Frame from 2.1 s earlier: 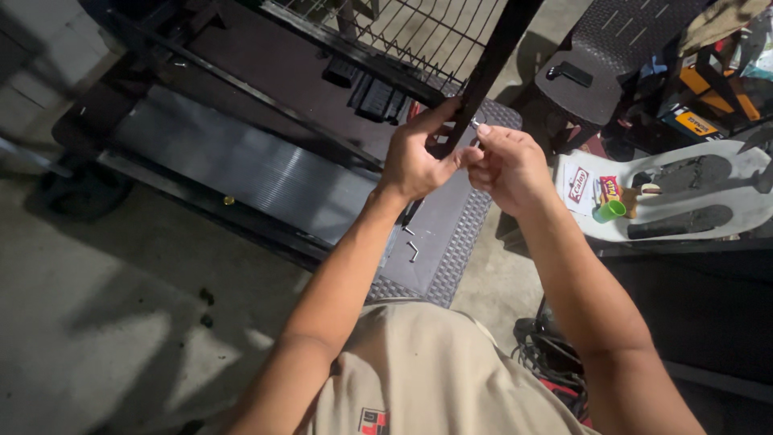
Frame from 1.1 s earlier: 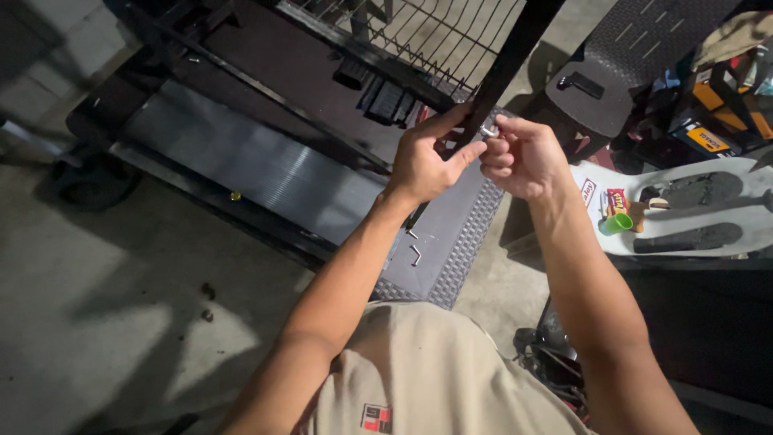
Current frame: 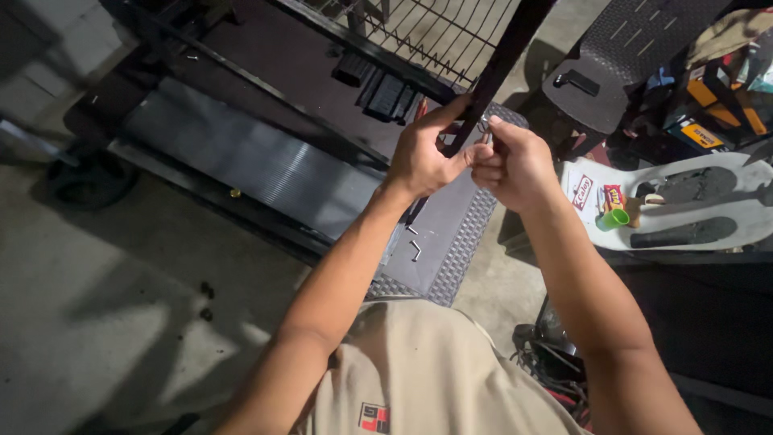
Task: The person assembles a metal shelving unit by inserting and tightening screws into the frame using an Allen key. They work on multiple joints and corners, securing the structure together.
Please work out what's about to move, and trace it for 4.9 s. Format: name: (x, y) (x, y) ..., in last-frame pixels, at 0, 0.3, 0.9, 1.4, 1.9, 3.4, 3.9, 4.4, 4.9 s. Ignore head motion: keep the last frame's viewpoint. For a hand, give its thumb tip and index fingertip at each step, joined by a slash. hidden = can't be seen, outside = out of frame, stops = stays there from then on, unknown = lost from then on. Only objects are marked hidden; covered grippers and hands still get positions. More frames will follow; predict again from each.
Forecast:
left hand: (492, 150)/(475, 91) (491, 151)/(476, 94) (489, 146)/(475, 94) (488, 144)/(473, 93) (489, 144)/(473, 95) (495, 150)/(476, 91) (491, 154)/(472, 92) (491, 128)/(488, 101) (484, 123)/(478, 94)
right hand: (497, 118)/(494, 144) (497, 137)/(504, 117) (511, 91)/(507, 113) (501, 104)/(510, 97) (490, 124)/(498, 107) (493, 149)/(499, 123) (488, 126)/(504, 126) (501, 97)/(501, 125) (486, 135)/(504, 109)

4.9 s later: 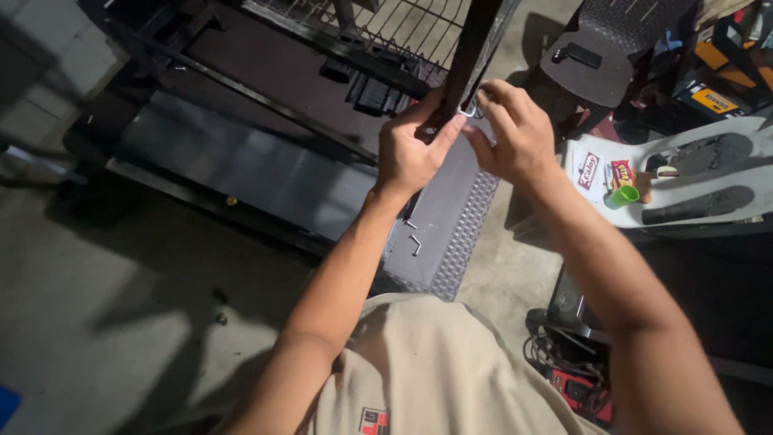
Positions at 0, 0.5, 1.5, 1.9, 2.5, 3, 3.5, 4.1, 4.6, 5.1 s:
silver Allen key: (470, 111) (464, 115) (466, 111) (459, 114) (469, 114) (472, 114) (473, 113) (471, 110) (491, 98) (484, 122)
left hand: (461, 116)/(453, 86) (469, 128)/(460, 91) (468, 152)/(449, 87) (467, 161)/(451, 85) (468, 168)/(448, 84) (467, 155)/(445, 89) (474, 145)/(453, 84) (467, 107)/(458, 86) (464, 138)/(450, 105) (500, 176)/(487, 155)
right hand: (467, 127)/(482, 99) (466, 117)/(479, 115) (470, 141)/(472, 113) (465, 146)/(458, 117) (485, 83)/(475, 103) (489, 86)/(475, 116) (490, 80)/(476, 102) (481, 108)/(473, 94) (489, 115)/(475, 104) (493, 125)/(483, 114)

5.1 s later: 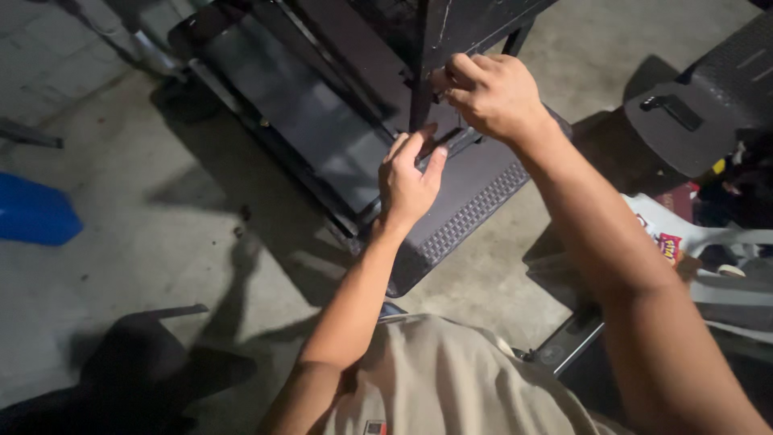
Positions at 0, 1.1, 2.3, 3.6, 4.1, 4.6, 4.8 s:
silver Allen key: (440, 92) outside (563, 11) outside (568, 3) stops
left hand: (441, 148)/(435, 124) (548, 52)/(511, 42) (531, 30)/(525, 28) (541, 24)/(532, 29) (545, 21)/(536, 16) stops
right hand: (450, 98)/(439, 82) outside outside outside (559, 9)/(557, 22) (558, 33)/outside (561, 21)/outside

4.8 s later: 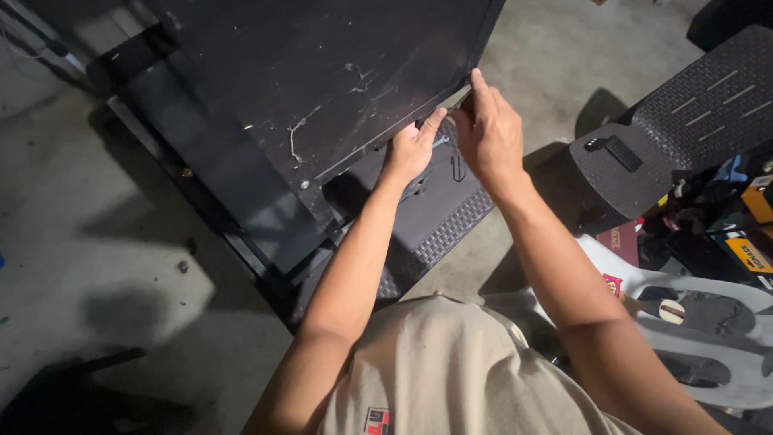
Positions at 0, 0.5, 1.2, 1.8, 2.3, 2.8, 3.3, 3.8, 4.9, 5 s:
silver Allen key: (466, 97) (494, 60) (473, 80) (471, 82) (463, 88) (492, 64) (488, 62) (474, 82) (464, 81) (465, 80)
right hand: (459, 112)/(475, 69) (483, 58)/(483, 76) (473, 83)/(479, 75) (470, 82)/(473, 80) (460, 92)/(477, 90) (489, 57)/(489, 83) (472, 86)/(485, 60) (476, 80)/(477, 68) (464, 85)/(474, 83) (468, 74)/(475, 87)

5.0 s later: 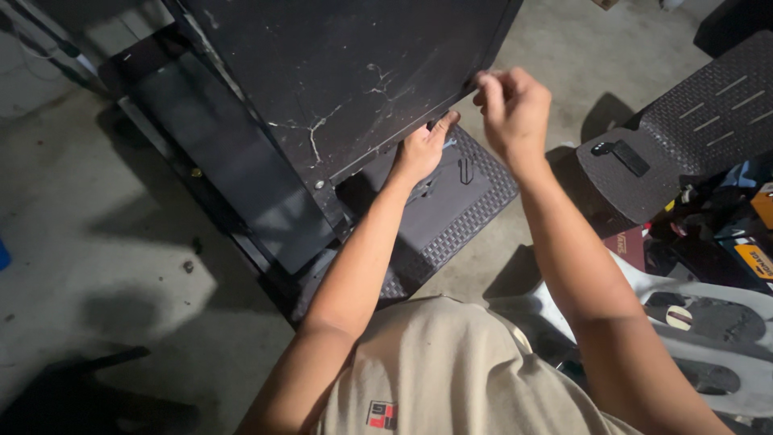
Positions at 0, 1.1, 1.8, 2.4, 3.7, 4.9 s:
silver Allen key: (479, 82) (500, 76) (477, 94) (475, 101) (507, 62) (481, 92)
right hand: (482, 76)/(488, 89) (496, 79)/(498, 78) (473, 108)/(485, 81) (475, 107)/(486, 74) (484, 84)/(498, 67) (487, 83)/(482, 104)

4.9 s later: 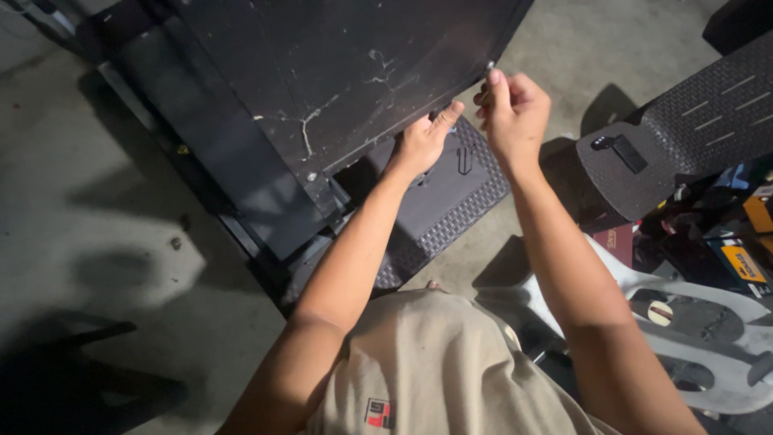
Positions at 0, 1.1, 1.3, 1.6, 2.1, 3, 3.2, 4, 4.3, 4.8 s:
silver Allen key: (488, 80) (486, 83) (489, 84) (497, 70) (493, 70) (498, 63) (503, 57) (493, 71) stops
left hand: (460, 103)/(453, 85) (451, 102)/(449, 87) (451, 101)/(450, 96) (453, 102)/(451, 105) (452, 103)/(448, 116) (452, 104)/(448, 82) (450, 106)/(446, 82) (447, 101)/(444, 118) (450, 105)/(448, 112) (456, 103)/(454, 85)
right hand: (495, 71)/(488, 93) (499, 63)/(484, 81) (510, 63)/(490, 81) (501, 78)/(504, 77) (497, 77)/(498, 68) (513, 83)/(496, 69) (511, 79)/(501, 69) (488, 66)/(511, 66) (495, 68)/(487, 91) (499, 70)/(486, 89)

